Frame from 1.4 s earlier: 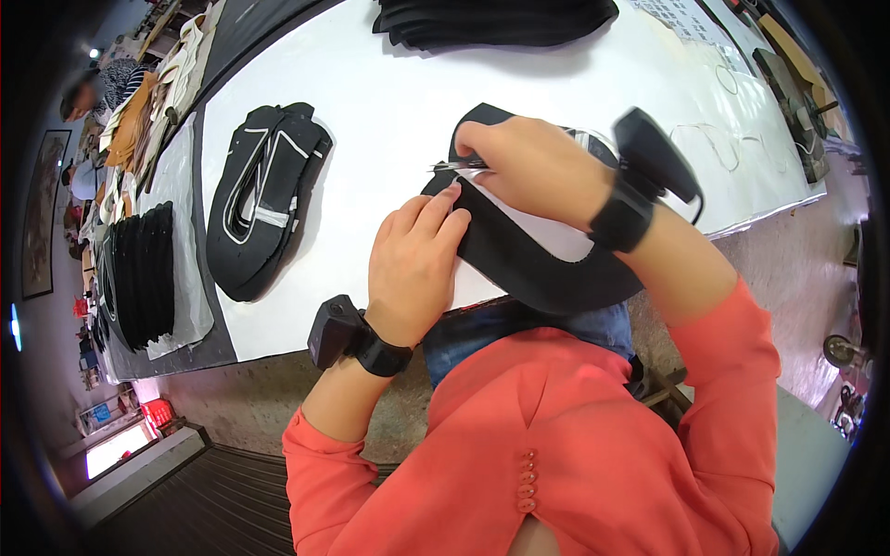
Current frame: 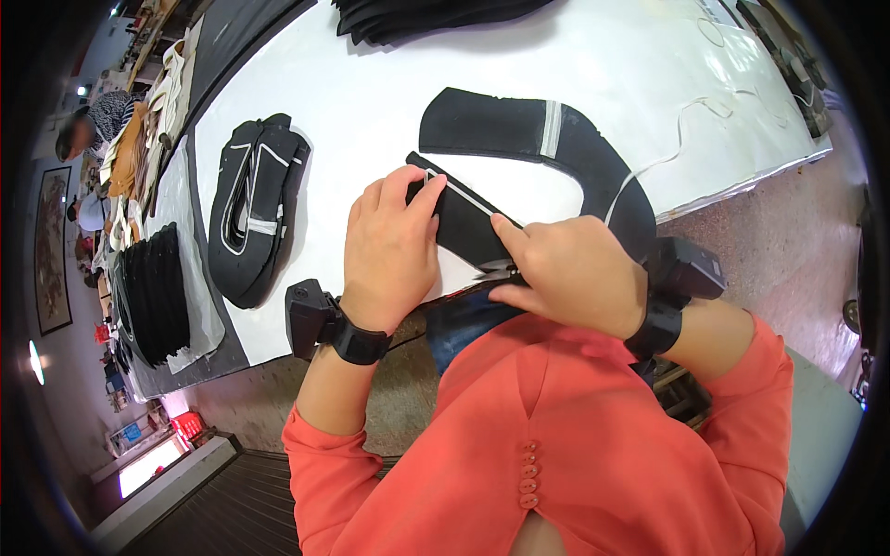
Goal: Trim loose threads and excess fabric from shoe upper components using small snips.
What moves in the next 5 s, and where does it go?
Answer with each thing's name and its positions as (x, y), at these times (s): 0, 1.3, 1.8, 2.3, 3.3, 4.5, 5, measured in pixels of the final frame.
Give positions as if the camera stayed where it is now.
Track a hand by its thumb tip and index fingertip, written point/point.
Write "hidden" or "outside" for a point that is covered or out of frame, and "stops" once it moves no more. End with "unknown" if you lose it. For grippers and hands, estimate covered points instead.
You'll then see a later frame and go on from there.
small metal snips: (501, 270) (547, 192) (544, 185) (560, 175) (545, 154) (543, 170) (546, 170)
black U-shaped shoe upper: (598, 188) (563, 140) (561, 136) (566, 135) (559, 157) (560, 220) (558, 226)
thin white tape strip: (647, 167) (668, 146) (669, 148) (675, 148) (722, 102) (669, 143) (670, 146)
left hand: (421, 222)/(439, 179) (505, 266)/(511, 227) (511, 263)/(520, 229) (521, 257)/(535, 234) (533, 241)/(552, 222) (523, 251)/(540, 234) (519, 255)/(536, 236)
right hand: (508, 285)/(500, 223) (542, 208)/(557, 207) (545, 202)/(561, 199) (563, 199)/(573, 197) (564, 184)/(573, 174) (559, 196)/(567, 187) (559, 193)/(569, 186)

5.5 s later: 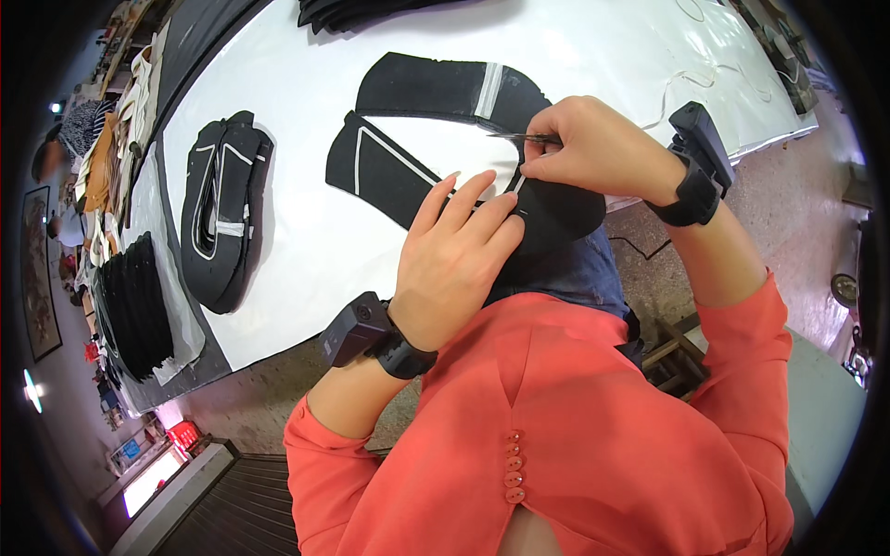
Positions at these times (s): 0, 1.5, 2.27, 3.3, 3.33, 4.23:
small metal snips: (526, 136) (515, 114) (506, 179) (501, 154) (501, 147) (500, 139)
black U-shaped shoe upper: (535, 206) (545, 185) (471, 229) (467, 229) (467, 229) (453, 229)
thin white tape strip: (656, 120) (725, 73) (650, 129) (724, 82) stops
left hand: (498, 239)/(512, 222) (501, 212)/(523, 197) (482, 265)/(491, 244) (484, 248)/(506, 227) stops
right hand: (535, 167)/(545, 160) (532, 141)/(538, 130) (518, 206)/(528, 205) (519, 176)/(527, 164) stops

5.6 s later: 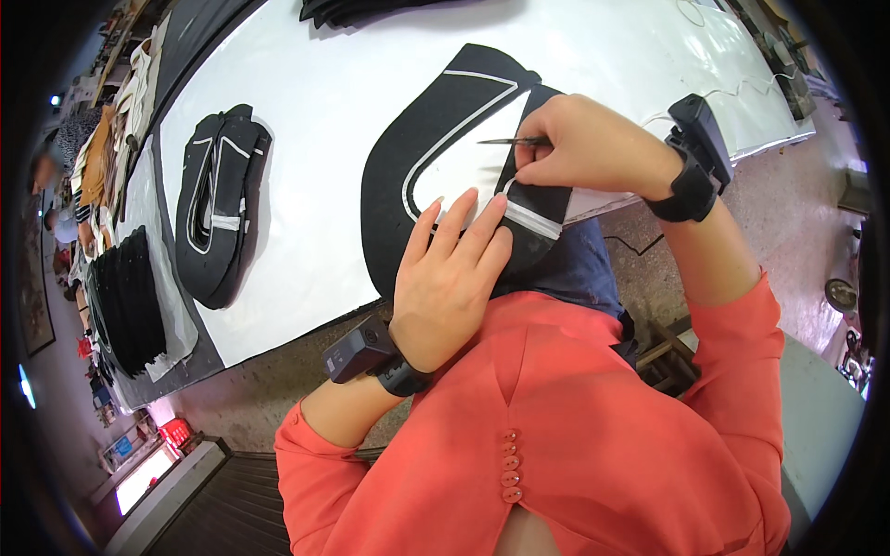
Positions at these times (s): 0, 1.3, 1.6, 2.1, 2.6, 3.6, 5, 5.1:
small metal snips: (517, 140) (525, 122) (527, 142) (535, 117) (554, 110) (571, 211) (552, 200) (529, 226)
black U-shaped shoe upper: (410, 229) (398, 247) (391, 256) (390, 255) (390, 251) (410, 244) (455, 269) (428, 275)
thin white tape strip: (661, 118) (707, 96) (713, 104) (714, 99) (696, 103) (687, 127) (711, 89) (711, 89)
left hand: (483, 252)/(498, 235) (488, 248)/(510, 223) (492, 248)/(509, 232) (500, 243)/(515, 219) (507, 213)/(524, 193) (513, 191)/(544, 165) (448, 214)/(454, 156) (383, 219)/(379, 173)
right hand: (529, 172)/(539, 163) (525, 151)/(539, 145) (530, 173)/(540, 168) (535, 149)/(548, 145) (547, 141)/(561, 136) (595, 201)/(589, 191) (539, 218)/(552, 198) (524, 245)/(528, 220)

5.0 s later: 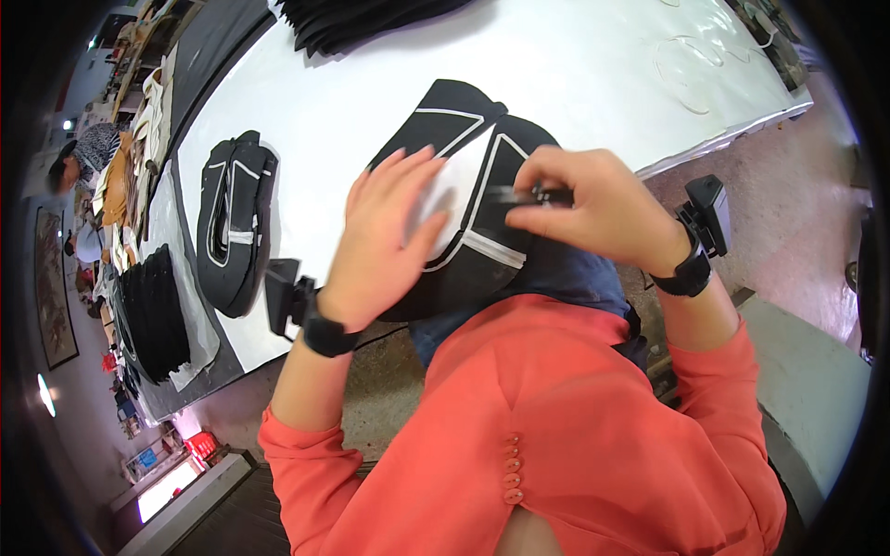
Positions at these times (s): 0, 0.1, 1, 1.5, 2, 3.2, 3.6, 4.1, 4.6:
small metal snips: (531, 196) (511, 223) (510, 174) (567, 132) (545, 160) (545, 139) (683, 69) (647, 76) (369, 125)
black U-shaped shoe upper: (452, 271) (427, 278) (207, 249) (235, 221) stops
black U-shaped shoe upper: hidden hidden outside outside outside (467, 201) (473, 202) (480, 201) (497, 220)
thin white tape strip: (684, 69) (684, 69) (684, 69) (684, 69) (684, 69) (684, 69) (681, 76) (729, 40) (533, 23)
left hand: (437, 218)/(438, 164) (378, 226)/(373, 184) (175, 285)/(172, 272) (179, 215)/(176, 203) outside (461, 280)/(464, 239) (383, 249)/(384, 215) (373, 233)/(362, 193) (427, 244)/(407, 197)
right hand: (518, 214)/(532, 194) (508, 241)/(511, 217) (497, 184)/(500, 173) (543, 134)/(542, 140) (518, 158)/(526, 156) (525, 141)/(532, 146) (677, 77)/(667, 64) (653, 70)/(650, 65) (392, 115)/(375, 108)

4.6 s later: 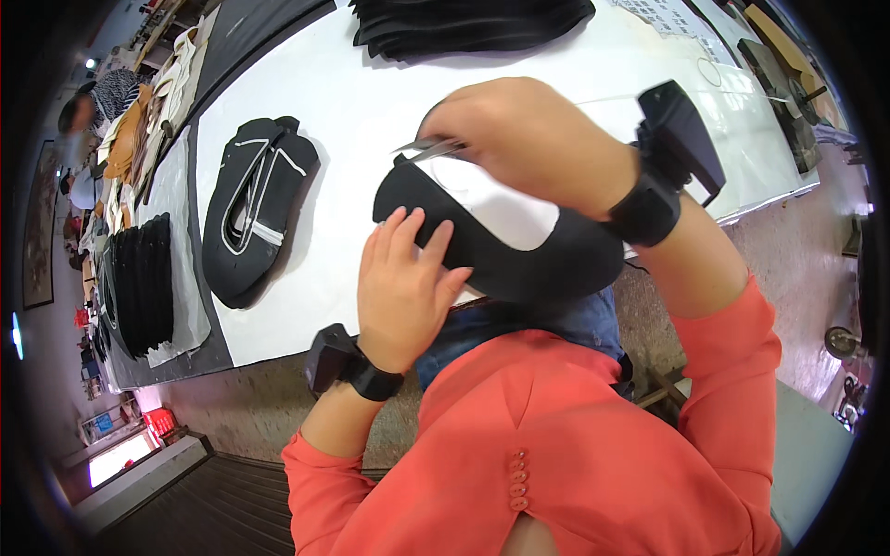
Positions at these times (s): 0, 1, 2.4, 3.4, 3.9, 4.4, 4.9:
small metal snips: (432, 147) (418, 202) (413, 170) (533, 271) (526, 270) (535, 271) (539, 262)
black U-shaped shoe upper: (515, 257) (536, 253) (535, 252) (593, 196) (593, 199) (590, 194) (560, 180)
thin white tape strip: (619, 97) (664, 132) (681, 128) (668, 192) (670, 189) (683, 190) (679, 186)
left hand: (455, 272)/(445, 224) (439, 285)/(417, 252) (430, 240)/(436, 223) (427, 233)/(436, 217) (429, 230)/(435, 211) (429, 245)/(438, 204) (460, 288)/(465, 250)
right hand: (457, 143)/(441, 131) (442, 208)/(443, 201) (442, 173)/(447, 167) (546, 258)/(519, 237) (541, 261)/(526, 239) (545, 285)/(531, 236) (539, 281)/(520, 238)

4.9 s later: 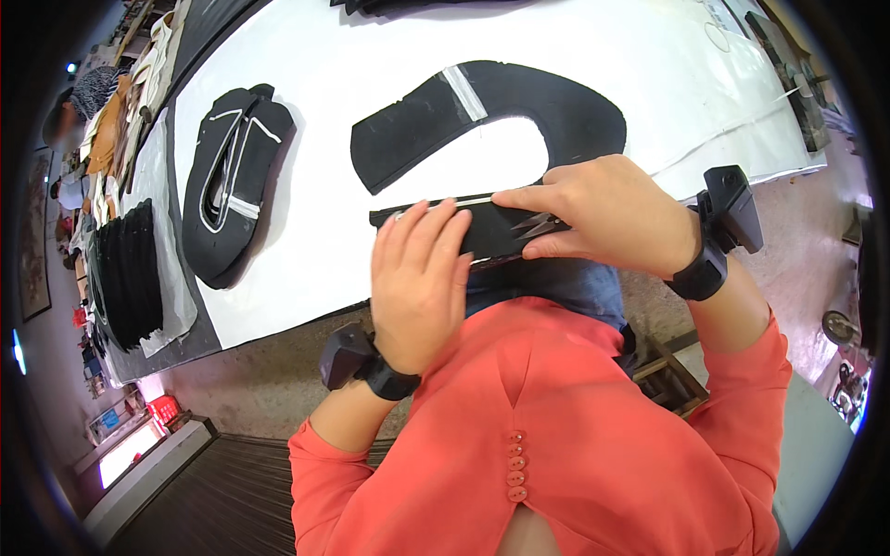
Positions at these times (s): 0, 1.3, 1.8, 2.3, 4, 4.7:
small metal snips: (538, 225) (546, 157) (540, 161) (547, 152) (549, 155) (552, 144)
black U-shaped shoe upper: (559, 139) (555, 119) (556, 120) (554, 120) (562, 211) (563, 208)
thin white tape strip: (695, 147) (730, 130) (708, 139) (704, 137) (749, 113) (743, 113)
left hand: (452, 254)/(456, 212) (487, 239)/(497, 209) (502, 238)/(523, 213) (503, 236)/(529, 215) (519, 234)/(535, 218) (518, 236)/(537, 224)
right hand: (538, 245)/(517, 198) (538, 189)/(552, 188) (542, 189)/(554, 191) (548, 183)/(564, 174) (558, 183)/(570, 175) (561, 172)/(573, 163)

